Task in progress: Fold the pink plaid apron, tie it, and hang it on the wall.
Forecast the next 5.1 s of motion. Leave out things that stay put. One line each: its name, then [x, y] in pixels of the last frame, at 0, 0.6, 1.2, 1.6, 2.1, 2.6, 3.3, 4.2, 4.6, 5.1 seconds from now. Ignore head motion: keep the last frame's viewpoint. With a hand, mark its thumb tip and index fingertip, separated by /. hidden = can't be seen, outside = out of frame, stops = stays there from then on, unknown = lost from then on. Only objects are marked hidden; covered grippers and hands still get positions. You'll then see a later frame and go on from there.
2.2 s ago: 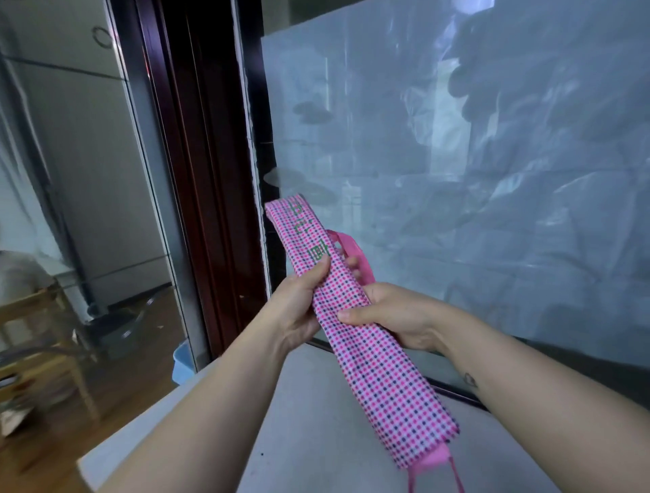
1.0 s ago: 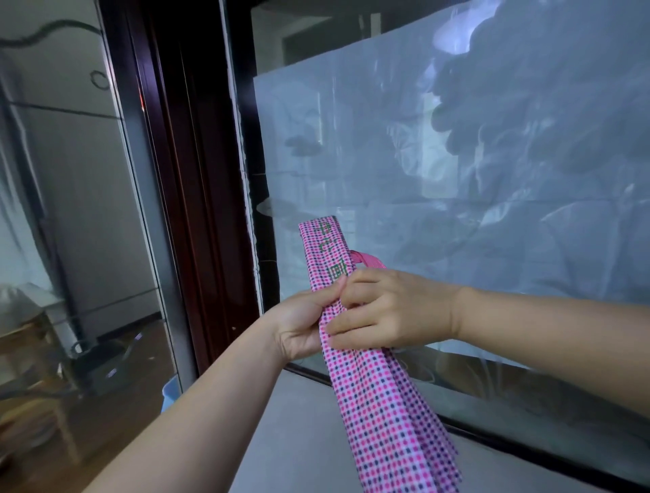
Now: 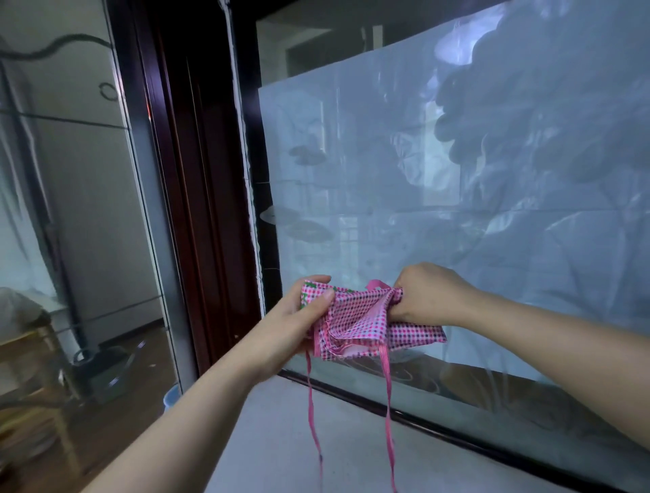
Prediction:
pink plaid apron: [364, 321] [376, 313] [369, 324] [358, 315] [352, 294] [377, 309] [320, 277] [314, 375] [330, 368] [322, 366]
left hand: [333, 286]/[337, 278] [334, 304]/[364, 311] [376, 300]/[333, 267] [310, 308]/[316, 272] [308, 298]/[308, 258] [366, 333]/[377, 311] [330, 272]/[347, 276] [351, 326]/[350, 317] [340, 306]/[356, 325] [321, 282]/[339, 316]
right hand: [367, 314]/[415, 309] [372, 282]/[422, 295] [354, 314]/[404, 313] [390, 303]/[398, 308] [392, 281]/[379, 290] [373, 261]/[372, 254] [343, 304]/[337, 300] [351, 333]/[356, 338] [352, 321]/[366, 347] [364, 313]/[354, 350]

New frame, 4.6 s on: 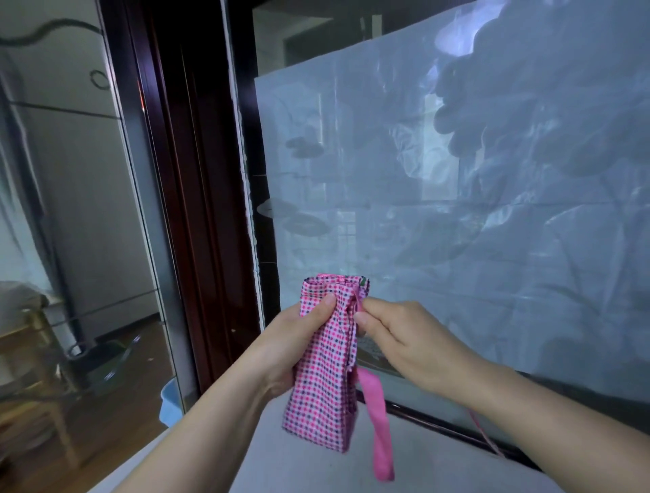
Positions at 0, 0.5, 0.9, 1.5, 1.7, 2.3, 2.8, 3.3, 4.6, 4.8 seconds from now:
pink plaid apron: [327, 361] [318, 359] [320, 329] [311, 333] [317, 329] [316, 307] [332, 321] [373, 309] [347, 344] [351, 347]
left hand: [337, 299]/[353, 318] [318, 275]/[336, 309] [296, 276]/[326, 286] [282, 277]/[300, 285] [287, 272]/[304, 281] [274, 276]/[287, 275] [280, 286]/[302, 288] [361, 322]/[290, 268] [318, 303]/[331, 338] [322, 299]/[352, 310]
right hand: [349, 314]/[363, 340] [361, 306]/[351, 343] [342, 364]/[346, 381] [365, 339]/[389, 367] [350, 336]/[351, 357] [347, 332]/[353, 300] [347, 344]/[344, 383] [376, 317]/[382, 324] [361, 364]/[367, 402] [356, 391]/[372, 426]

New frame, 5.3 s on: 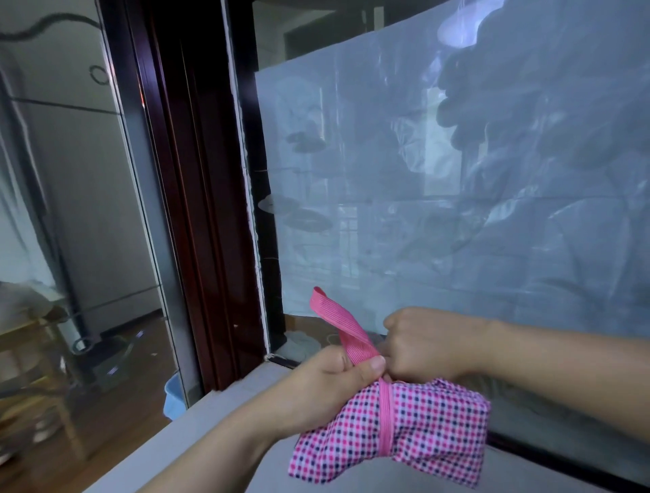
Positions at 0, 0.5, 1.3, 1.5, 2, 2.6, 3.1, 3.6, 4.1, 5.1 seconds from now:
pink plaid apron: [387, 422] [383, 424] [364, 402] [360, 379] [365, 358] [365, 350] [370, 355] [360, 329] [364, 340] [363, 346]
left hand: [388, 352]/[399, 394] [385, 360]/[353, 391] [377, 366]/[393, 381] [374, 366]/[385, 371] [368, 342]/[379, 345] [379, 362]/[389, 351] [385, 364]/[361, 319] [352, 298]/[348, 276] [323, 295]/[396, 334] [366, 351]/[372, 350]
right hand: [388, 375]/[414, 368] [378, 379]/[413, 387] [338, 344]/[352, 378] [351, 355]/[370, 381] [377, 359]/[403, 392] [388, 345]/[402, 377] [377, 337]/[377, 344] [371, 325]/[373, 327] [385, 340]/[379, 348] [401, 349]/[400, 355]

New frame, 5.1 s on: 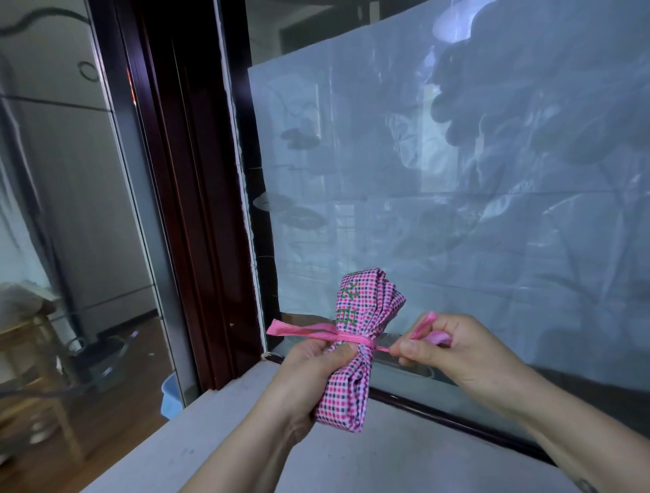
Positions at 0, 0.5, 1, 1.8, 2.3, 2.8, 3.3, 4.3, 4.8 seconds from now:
pink plaid apron: [356, 344] [377, 348] [379, 346] [361, 333] [353, 313] [352, 316] [351, 310] [433, 294] outside
left hand: [359, 349]/[366, 348] [395, 348]/[388, 361] [388, 346]/[387, 348] [361, 343]/[362, 338] [360, 325]/[362, 305] [356, 332]/[367, 317] [365, 320]/[363, 302] [454, 301]/[447, 257] outside
right hand: [394, 346]/[394, 353] [368, 351]/[372, 349] [368, 330]/[380, 329] [360, 329]/[372, 346] [355, 318]/[358, 308] [381, 328]/[381, 320] [361, 320]/[372, 312] [420, 265]/[474, 260] outside

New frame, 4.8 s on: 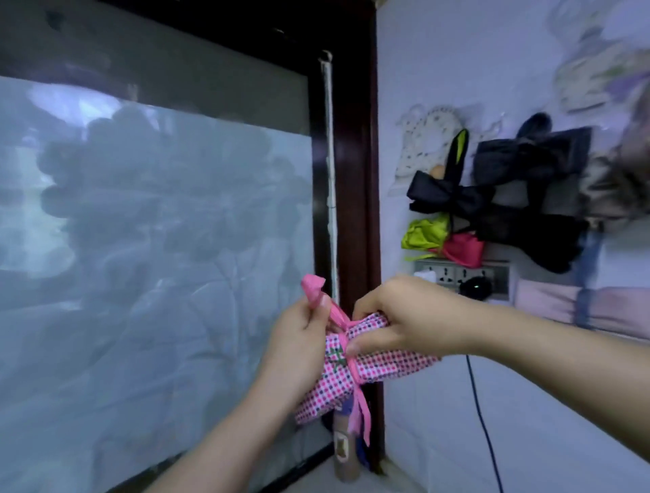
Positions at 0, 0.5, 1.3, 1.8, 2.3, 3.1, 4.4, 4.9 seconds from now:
pink plaid apron: [353, 361] [469, 313] [568, 283] [599, 255] [592, 228] [647, 104] [625, 140] [632, 146]
left hand: [324, 290]/[338, 321] [431, 209]/[459, 232] [633, 179]/[628, 200] [619, 159]/[637, 172] [616, 118]/[609, 141] outside/[635, 26] [634, 93]/outside [640, 105]/[619, 120]
right hand: [336, 356]/[360, 338] [459, 295]/[489, 295] [590, 164]/[592, 174] [607, 126]/[620, 130] [620, 140]/[639, 130] outside outside/[649, 74] outside

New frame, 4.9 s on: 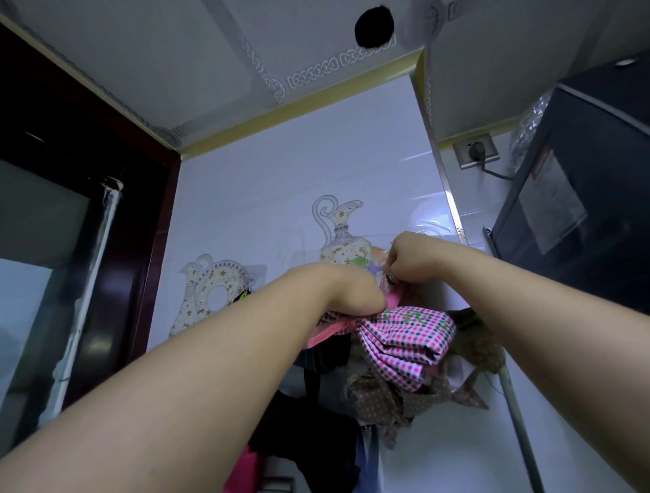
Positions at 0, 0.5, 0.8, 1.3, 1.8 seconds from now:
pink plaid apron: [381, 333] [384, 344] [360, 338] [335, 344] [343, 352]
left hand: [377, 297]/[365, 307] [395, 390]/[398, 304] [353, 311]/[385, 302] [318, 313]/[361, 322] [361, 329]/[356, 291]
right hand: [394, 268]/[396, 277] [389, 277]/[395, 283] [383, 279]/[394, 281] stops

